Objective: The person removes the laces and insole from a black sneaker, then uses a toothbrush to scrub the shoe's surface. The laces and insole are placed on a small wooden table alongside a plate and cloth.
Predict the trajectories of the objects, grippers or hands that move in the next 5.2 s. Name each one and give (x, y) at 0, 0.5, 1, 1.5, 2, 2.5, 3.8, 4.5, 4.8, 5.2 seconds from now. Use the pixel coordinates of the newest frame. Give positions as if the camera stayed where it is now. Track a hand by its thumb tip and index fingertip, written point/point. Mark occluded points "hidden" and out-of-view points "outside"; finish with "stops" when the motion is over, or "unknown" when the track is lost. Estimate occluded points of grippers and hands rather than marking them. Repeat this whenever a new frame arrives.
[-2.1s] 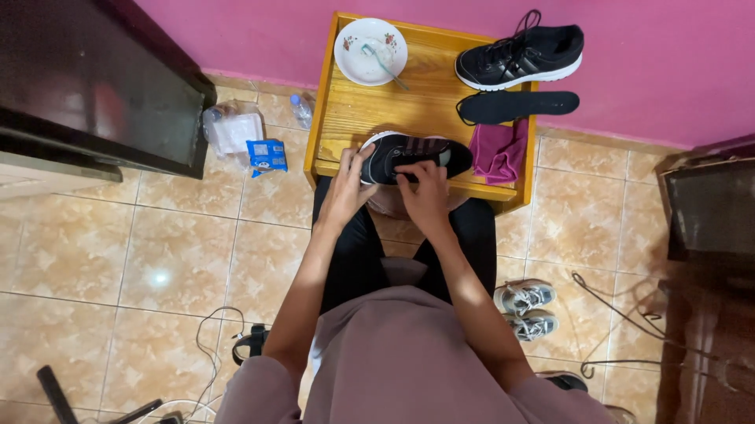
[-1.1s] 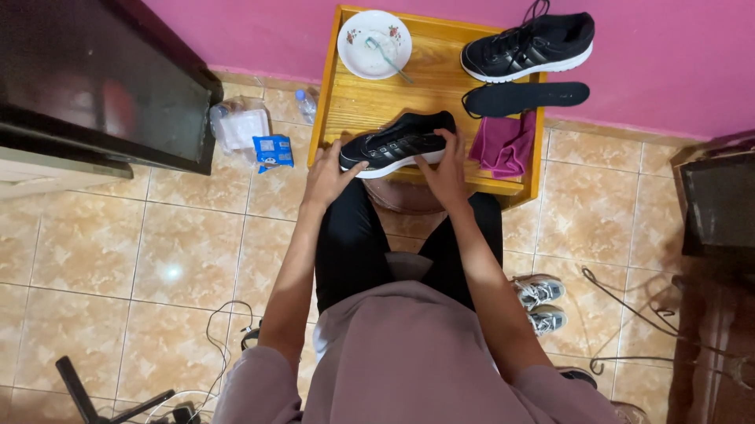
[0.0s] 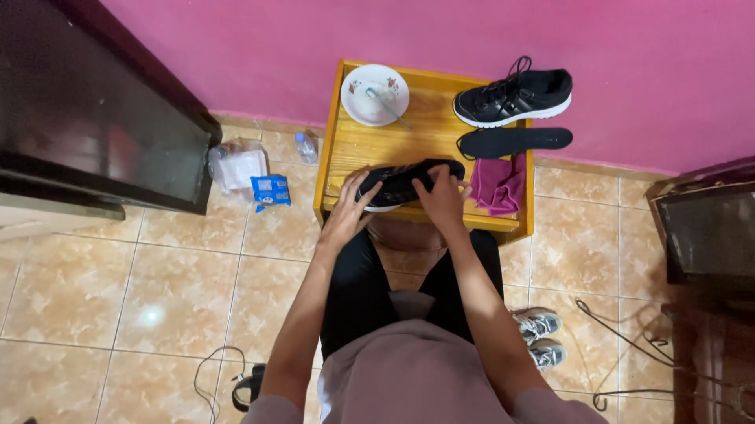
green toothbrush: (388, 108) (383, 101) (389, 93) (388, 93) (395, 109) (397, 113) (395, 113) (390, 111) (391, 108) (390, 101)
left hand: (373, 213)/(383, 183) (385, 206)/(364, 156) (360, 107)/(349, 114) (360, 116)/(343, 103) (356, 113)/(338, 100) (358, 113)/(339, 100) (359, 116)/(341, 103) (356, 111)/(335, 99) stops
right hand: (414, 182)/(432, 177) (391, 127)/(398, 112) (408, 113)/(405, 100) (406, 122)/(398, 98) (420, 129)/(411, 113) (419, 128)/(414, 108) (413, 131)/(404, 120) (411, 124)/(401, 117) (417, 123)/(408, 107) (415, 119)/(404, 108)

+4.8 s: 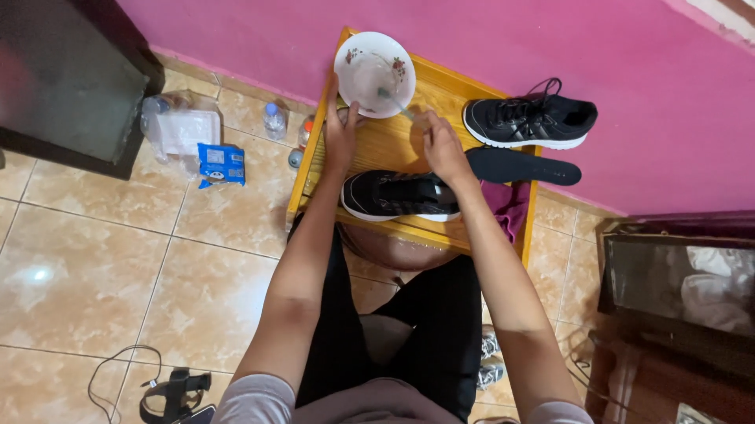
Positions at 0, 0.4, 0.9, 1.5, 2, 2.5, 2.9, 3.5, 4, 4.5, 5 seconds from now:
black sneaker without laces: (402, 196) (402, 196) (402, 196) (402, 196) (402, 196) (402, 196) (408, 187) (403, 171) (407, 179) stops
green toothbrush: (403, 110) (405, 102) (394, 109) (396, 109) (403, 102) (400, 99) (417, 89) (459, 196) (416, 239) (419, 242) (407, 250)
white floral bowl: (374, 75) (373, 74) (371, 69) (373, 67) (368, 67) (360, 67) stops
left hand: (357, 102)/(334, 76) (358, 104)/(331, 79) (356, 102)/(329, 75) (359, 103)/(333, 79) (354, 102)/(332, 76) (357, 135)/(347, 110) (383, 220)/(390, 161) (384, 205)/(355, 182) (375, 205)/(358, 177) stops
right hand: (428, 134)/(421, 112) (428, 128)/(417, 112) (422, 135)/(408, 119) (414, 129)/(405, 117) (416, 123)/(409, 111) (412, 113)/(403, 105) (433, 103)/(423, 99) (470, 232)/(470, 218) (427, 273)/(424, 253) (435, 270)/(432, 252) (410, 282)/(415, 258)

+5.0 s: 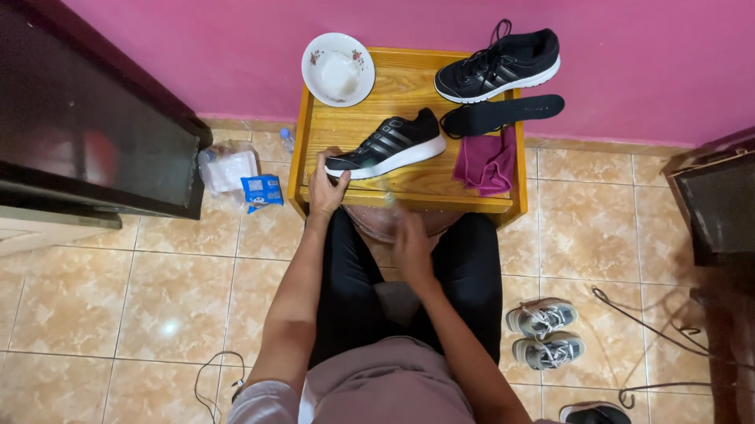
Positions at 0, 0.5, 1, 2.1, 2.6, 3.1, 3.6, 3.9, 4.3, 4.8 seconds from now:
green toothbrush: (388, 198) (433, 175) (400, 181) (410, 183) (376, 202) (399, 183) (399, 185) (423, 169) (426, 175) (403, 184)
left hand: (352, 169)/(335, 150) (350, 168)/(332, 153) (346, 165)/(330, 148) (364, 183)/(335, 157) (364, 179)/(335, 148) (365, 179)/(337, 147) (347, 179)/(333, 160) stops
right hand: (400, 226)/(396, 202) (435, 209)/(435, 188) (409, 219)/(404, 198) (415, 211)/(412, 191) (391, 230)/(386, 208) (407, 222)/(405, 198) (411, 216)/(408, 196) (425, 201)/(426, 182) (430, 196)/(428, 186) (413, 221)/(405, 205)

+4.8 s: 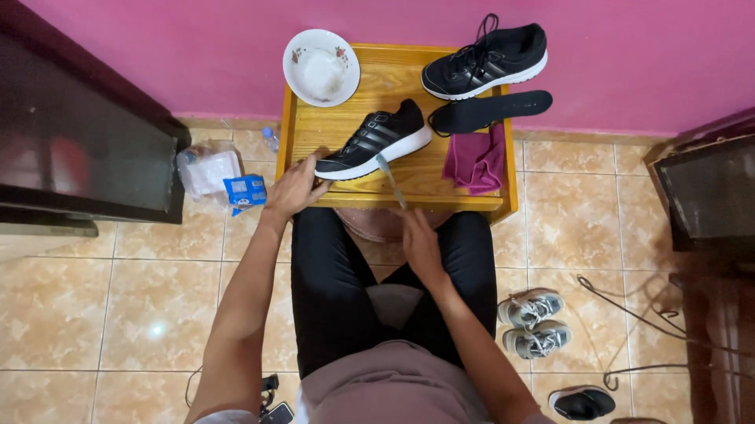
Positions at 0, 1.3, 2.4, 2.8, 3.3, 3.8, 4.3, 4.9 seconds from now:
green toothbrush: (394, 186) (401, 182) (420, 169) (427, 160) (440, 157) (431, 161) (363, 195) (339, 201)
right hand: (405, 223)/(396, 207) (407, 211)/(406, 187) (423, 192)/(419, 178) (434, 187)/(430, 166) (442, 181)/(439, 161) (430, 187)/(430, 162) (372, 223)/(374, 204) (352, 231)/(347, 208)

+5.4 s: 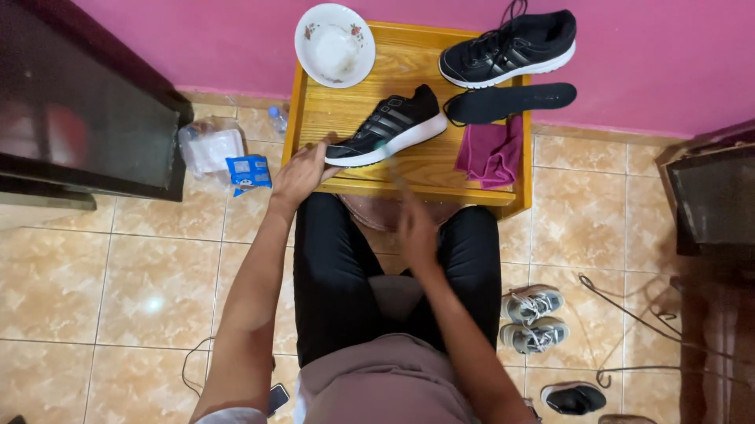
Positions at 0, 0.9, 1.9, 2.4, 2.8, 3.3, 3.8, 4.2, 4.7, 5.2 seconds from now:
green toothbrush: (396, 178) (442, 154) (384, 179) (384, 186) (370, 186) (394, 179) (437, 164) (426, 165) (463, 150) (452, 163)
right hand: (404, 208)/(404, 182) (451, 182)/(450, 178) (393, 208)/(388, 204) (388, 210)/(391, 200) (377, 216)/(377, 202) (399, 205)/(397, 207) (438, 190)/(439, 183) (433, 194)/(433, 179) (466, 174)/(460, 168) (452, 189)/(450, 179)

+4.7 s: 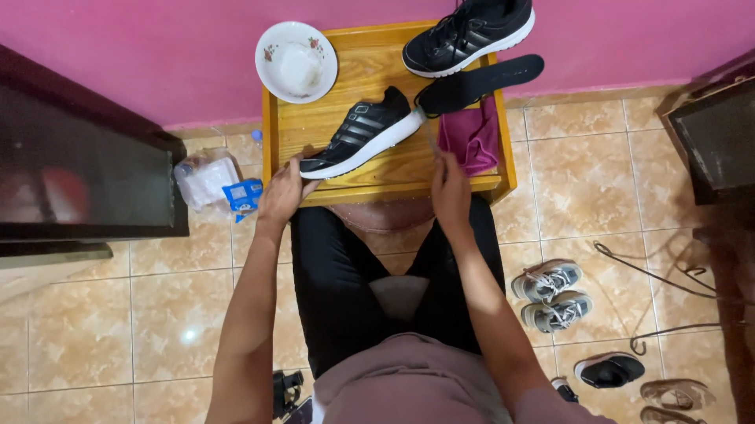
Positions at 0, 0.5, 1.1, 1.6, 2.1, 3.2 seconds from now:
black sneaker without laces: (362, 137) (361, 136) (350, 123) (359, 132) stops
green toothbrush: (432, 140) (424, 155) (387, 164) (387, 160) (417, 154) (357, 191)
right hand: (439, 163)/(433, 158) (429, 180)/(425, 170) (403, 189)/(399, 180) (399, 183)/(395, 174) (424, 180)/(423, 167) (373, 210)/(370, 212)

